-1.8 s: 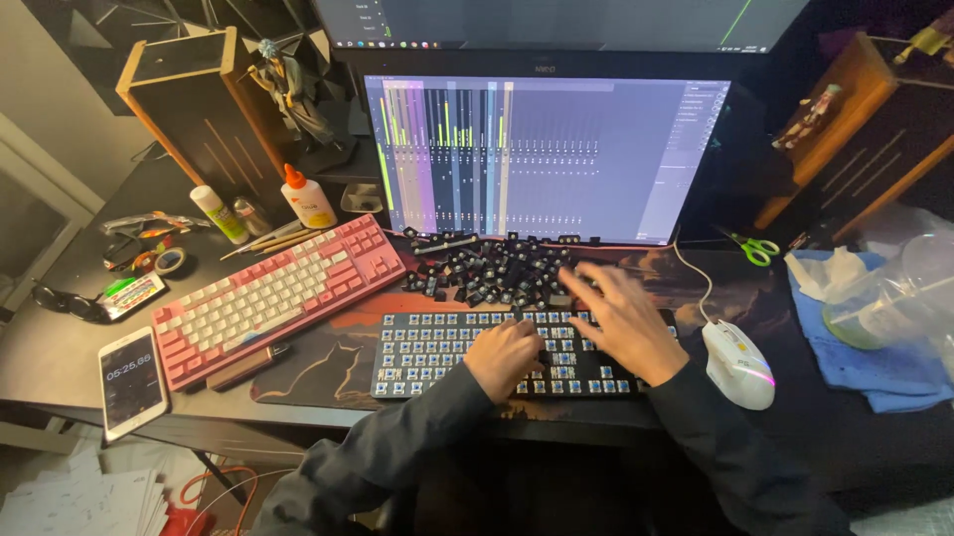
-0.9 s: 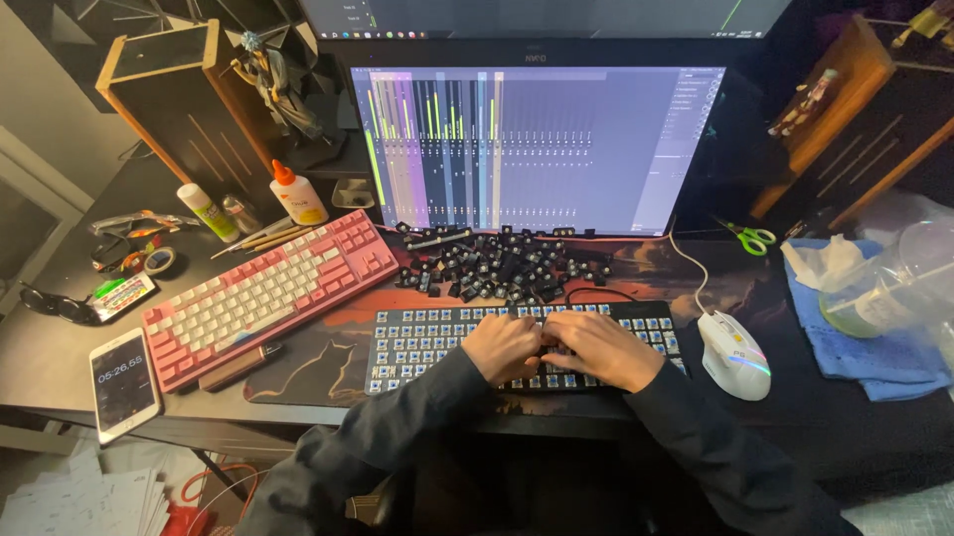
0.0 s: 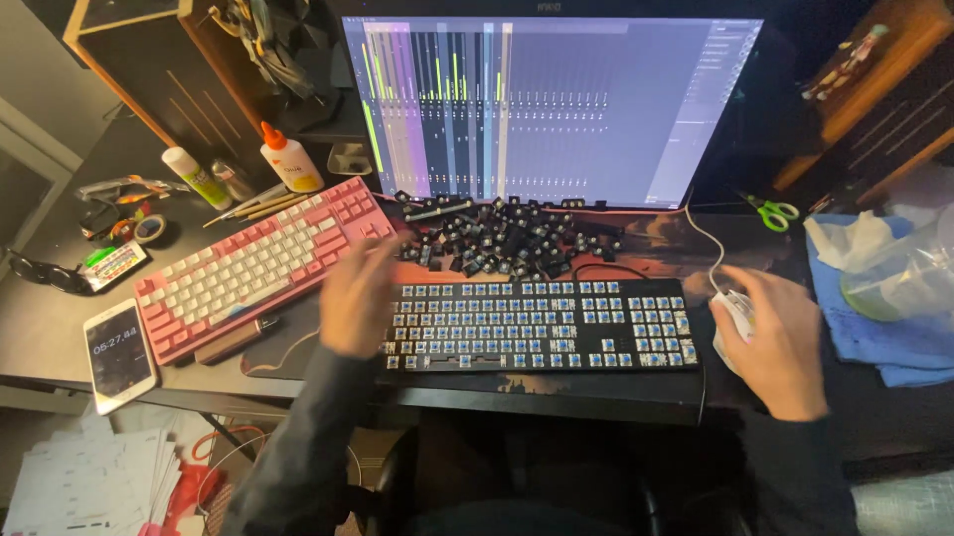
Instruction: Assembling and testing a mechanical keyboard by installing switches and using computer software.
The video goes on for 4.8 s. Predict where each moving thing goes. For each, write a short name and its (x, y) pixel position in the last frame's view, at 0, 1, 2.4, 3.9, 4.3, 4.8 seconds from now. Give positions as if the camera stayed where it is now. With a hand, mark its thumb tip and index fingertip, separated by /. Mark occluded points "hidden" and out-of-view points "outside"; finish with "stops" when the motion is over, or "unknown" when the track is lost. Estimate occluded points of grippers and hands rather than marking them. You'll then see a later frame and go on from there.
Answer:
white wired mouse: (735, 328) (746, 321) (762, 322) (768, 324) (760, 320) (757, 318)
left hand: (382, 273)/(405, 231) (244, 330)/(223, 308) (250, 330)/(240, 310) stops
right hand: (719, 303)/(724, 269) (739, 327)/(747, 290) (750, 327)/(771, 292) (755, 333)/(781, 296) (749, 324)/(766, 293) (748, 324)/(754, 295)

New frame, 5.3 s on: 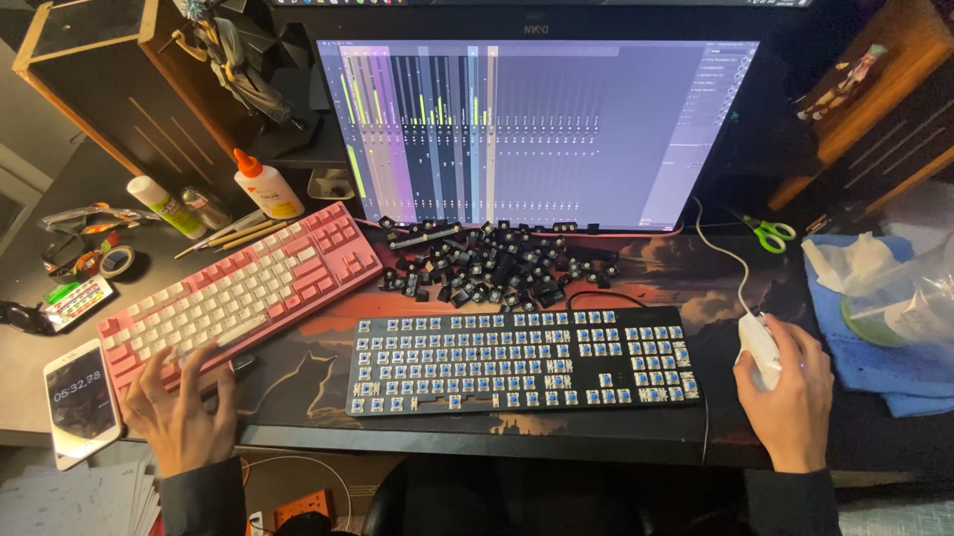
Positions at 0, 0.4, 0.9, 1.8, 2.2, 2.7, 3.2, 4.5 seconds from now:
right hand: (751, 358)/(768, 318) (758, 361)/(789, 338) (756, 359)/(777, 323) (753, 360)/(781, 331) (754, 361)/(790, 329) (753, 358)/(776, 325) (754, 359)/(776, 325) (735, 357)/(736, 327)

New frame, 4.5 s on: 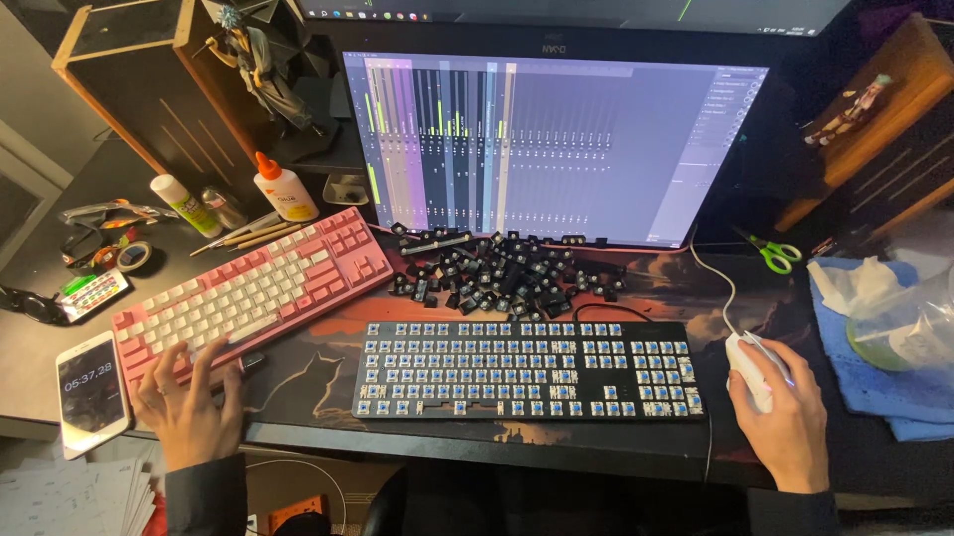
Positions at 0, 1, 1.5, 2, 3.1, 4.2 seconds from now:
white wired mouse: (753, 371) (769, 372) (771, 374) (774, 374) (752, 372) (768, 374)
right hand: (741, 376)/(742, 345) (755, 375)/(762, 344) (758, 374)/(766, 345) (761, 376)/(769, 346) (741, 376)/(741, 347) (756, 375)/(770, 343)

